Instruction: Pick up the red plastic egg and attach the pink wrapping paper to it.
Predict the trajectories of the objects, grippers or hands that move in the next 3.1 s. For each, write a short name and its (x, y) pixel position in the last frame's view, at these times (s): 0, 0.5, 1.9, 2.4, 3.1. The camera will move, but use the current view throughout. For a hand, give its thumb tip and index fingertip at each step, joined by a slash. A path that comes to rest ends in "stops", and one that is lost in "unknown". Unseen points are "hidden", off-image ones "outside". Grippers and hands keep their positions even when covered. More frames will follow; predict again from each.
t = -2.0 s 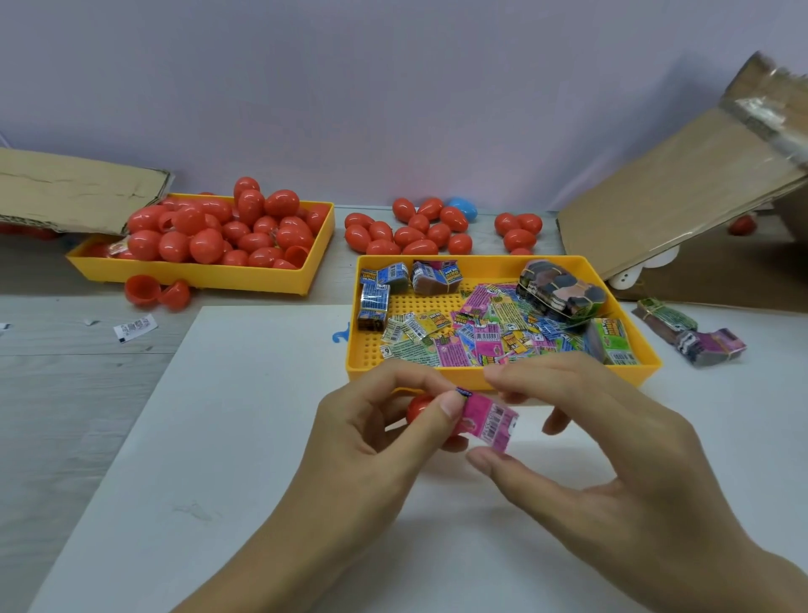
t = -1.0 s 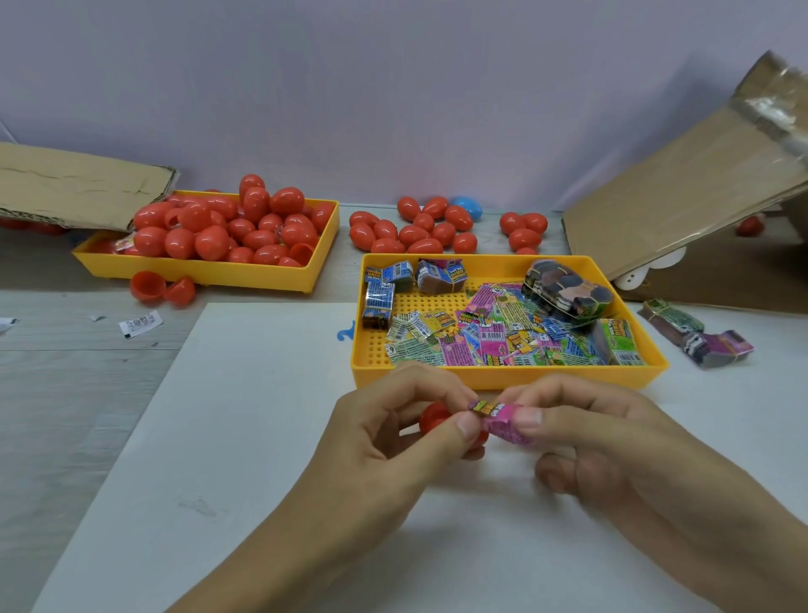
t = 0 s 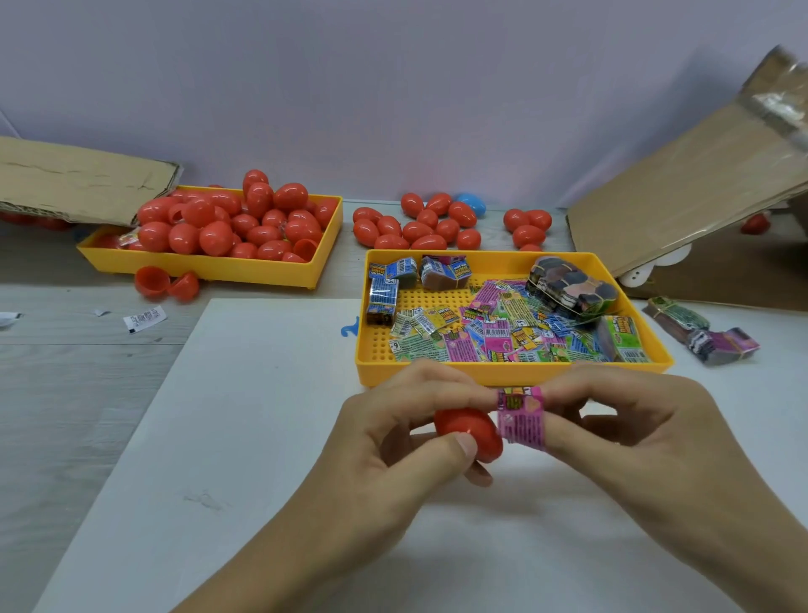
red plastic egg: (470, 434) (470, 420) (469, 415) (470, 420) (476, 411)
pink wrapping sleeve: (521, 418) (518, 423) (512, 428) (516, 442) (519, 428)
left hand: (471, 435)/(507, 401) (479, 425)/(481, 391) (484, 434)/(485, 393) (502, 445)/(497, 401) (496, 433)/(493, 376)
right hand: (527, 435)/(513, 416) (529, 436)/(509, 429) (511, 432)/(502, 443) (521, 430)/(512, 438) (504, 424)/(510, 425)

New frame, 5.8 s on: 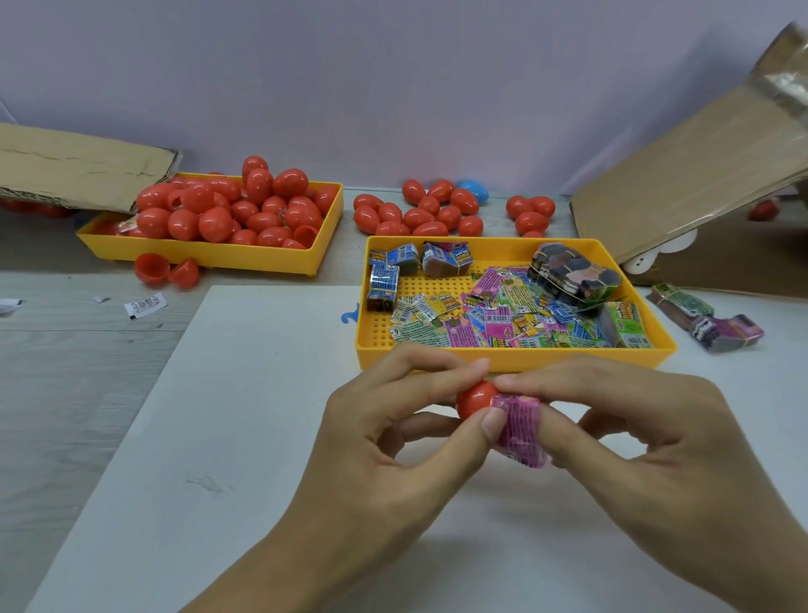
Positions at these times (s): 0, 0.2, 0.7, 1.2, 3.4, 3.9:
red plastic egg: hidden (480, 396) (480, 394) (481, 395) (504, 412) (514, 420)
pink wrapping sleeve: hidden (516, 422) (515, 417) (514, 426) (525, 421) (532, 431)

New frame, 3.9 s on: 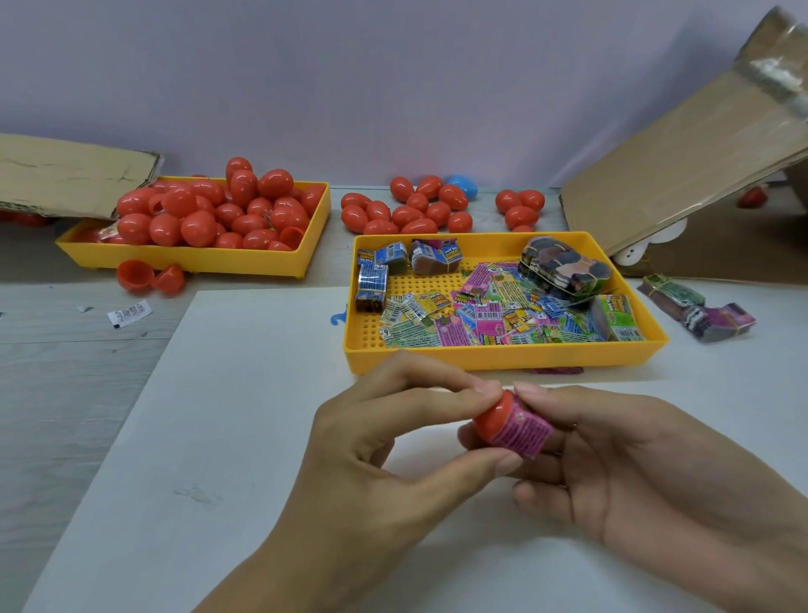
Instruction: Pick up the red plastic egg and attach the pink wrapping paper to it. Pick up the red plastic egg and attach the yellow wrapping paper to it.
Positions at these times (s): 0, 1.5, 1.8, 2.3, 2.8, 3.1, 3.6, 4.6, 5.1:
red plastic egg: (504, 420) (476, 402) (488, 374) hidden hidden hidden hidden hidden hidden
pink wrapping sleeve: (523, 431) (472, 401) (504, 379) hidden hidden hidden hidden hidden hidden
red plastic egg: hidden hidden hidden hidden hidden hidden hidden (476, 376) (446, 387)
left hand: (506, 448)/(496, 374) (487, 429)/(453, 325) (473, 423)/(435, 307) unknown
right hand: (532, 401)/(462, 407) (498, 384)/(488, 381) (496, 438)/(493, 360) unknown

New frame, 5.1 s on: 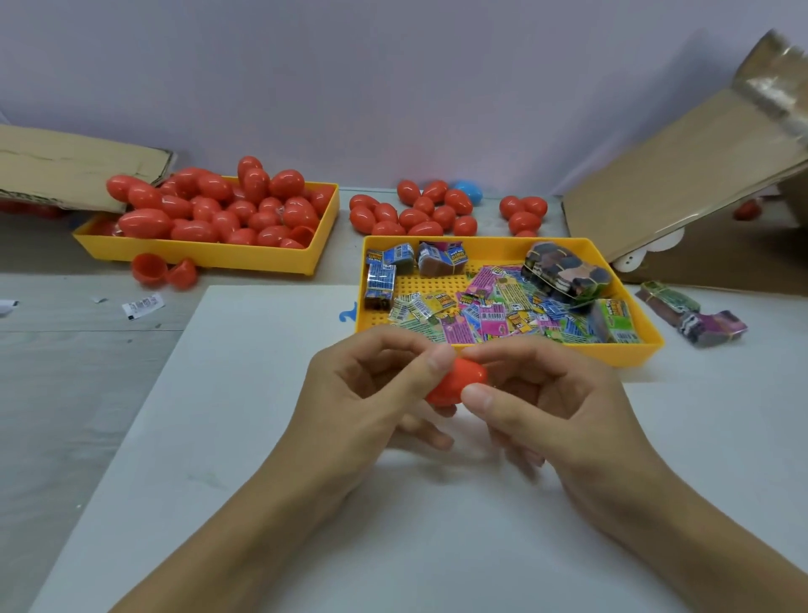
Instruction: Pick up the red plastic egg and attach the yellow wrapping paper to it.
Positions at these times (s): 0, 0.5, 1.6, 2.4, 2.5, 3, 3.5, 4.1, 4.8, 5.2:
red plastic egg: (454, 380) (464, 366) (460, 359) (461, 363) (464, 360) (459, 361) (458, 366) (443, 367) (407, 374) (395, 377)
yellow wrapping sleeve: hidden hidden hidden hidden hidden hidden (520, 325) (527, 320) (470, 375) (478, 357)
green wrapping sleeve: hidden hidden hidden hidden hidden hidden (555, 332) (540, 372) (497, 381) (473, 386)
left hand: (456, 360)/(454, 362) (474, 397)/(446, 312) (424, 341)/(446, 372) (477, 377)/(461, 342) (475, 376)/(462, 343) (480, 377)/(449, 350) (479, 379)/(452, 349) (473, 379)/(452, 344) (465, 372)/(468, 354) (462, 363)/(460, 372)
right hand: (472, 403)/(459, 361) (484, 374)/(471, 351) (474, 393)/(471, 337) (484, 373)/(480, 343) (490, 368)/(485, 340) (492, 349)/(505, 326) (513, 337)/(516, 306) (540, 322)/(555, 263) (496, 376)/(488, 313) (528, 334)/(491, 312)

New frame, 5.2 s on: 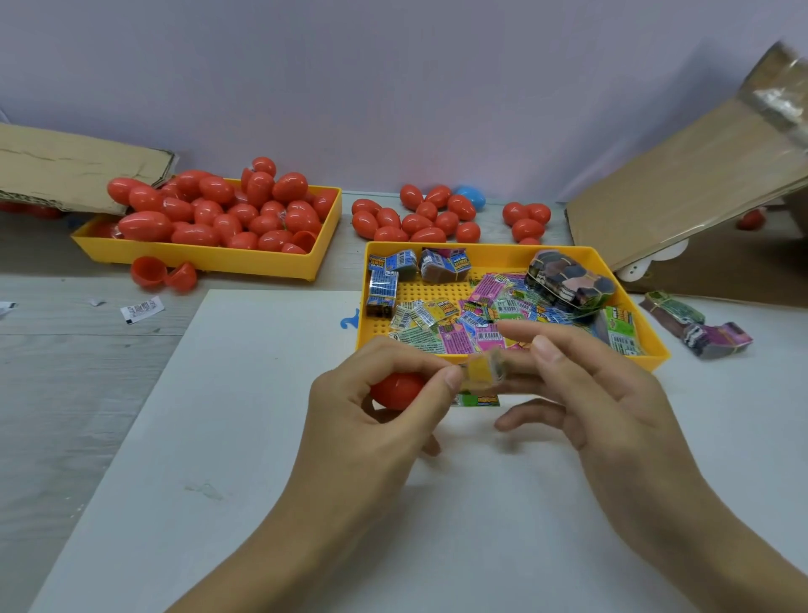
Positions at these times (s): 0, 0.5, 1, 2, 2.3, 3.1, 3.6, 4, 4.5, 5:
red plastic egg: (398, 389) (401, 394) (391, 392) (402, 397) (403, 401) (415, 411) (412, 414) (411, 414) (409, 412) (423, 390)
yellow wrapping sleeve: (482, 370) (482, 391) (454, 417) (472, 385) (478, 382) (512, 399) (521, 408) (510, 398) (513, 435) (518, 412)
left hand: (466, 376)/(464, 386) (474, 384)/(463, 398) (466, 367)/(460, 388) (460, 390)/(462, 401) (475, 394)/(467, 403) (483, 411)/(498, 415) (482, 409)/(485, 414) (483, 408)/(484, 416) (484, 413)/(484, 419) (441, 409)/(442, 363)
right hand: (534, 348)/(497, 324) (484, 412)/(480, 372) (462, 470)/(454, 383) (497, 397)/(479, 370) (497, 403)/(488, 391) (523, 401)/(523, 419) (515, 375)/(508, 433) (504, 385)/(468, 420) (523, 450)/(483, 451) (532, 402)/(516, 391)

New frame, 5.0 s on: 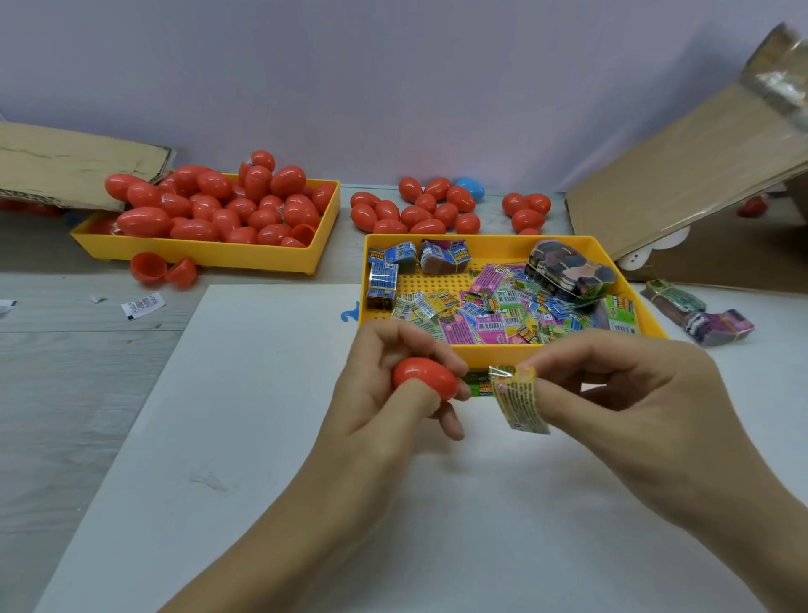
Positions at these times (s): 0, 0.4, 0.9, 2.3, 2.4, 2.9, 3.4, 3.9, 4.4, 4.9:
red plastic egg: (424, 379) (459, 382) (465, 387) (472, 373) (471, 373) (481, 378) (497, 389) (501, 388) (497, 385) (499, 392)
yellow wrapping sleeve: (519, 399) (513, 401) (508, 404) (511, 384) (511, 384) (514, 390) (526, 404) (523, 406) (518, 398) (522, 411)
left hand: (442, 398)/(442, 352) (484, 409)/(495, 319) (470, 402)/(493, 330) (484, 390)/(481, 345) (485, 393)/(479, 347) (487, 394)/(482, 330) (502, 409)/(482, 334) (501, 405)/(495, 337) (498, 411)/(481, 338) (500, 407)/(489, 336)
right hand: (533, 389)/(517, 378) (521, 388)/(502, 385) (512, 391)/(507, 400) (505, 388)/(509, 385) (515, 389)/(504, 385) (541, 354)/(477, 380) (522, 384)/(478, 385) (513, 392)/(477, 377) (531, 374)/(479, 367) (526, 384)/(485, 358)

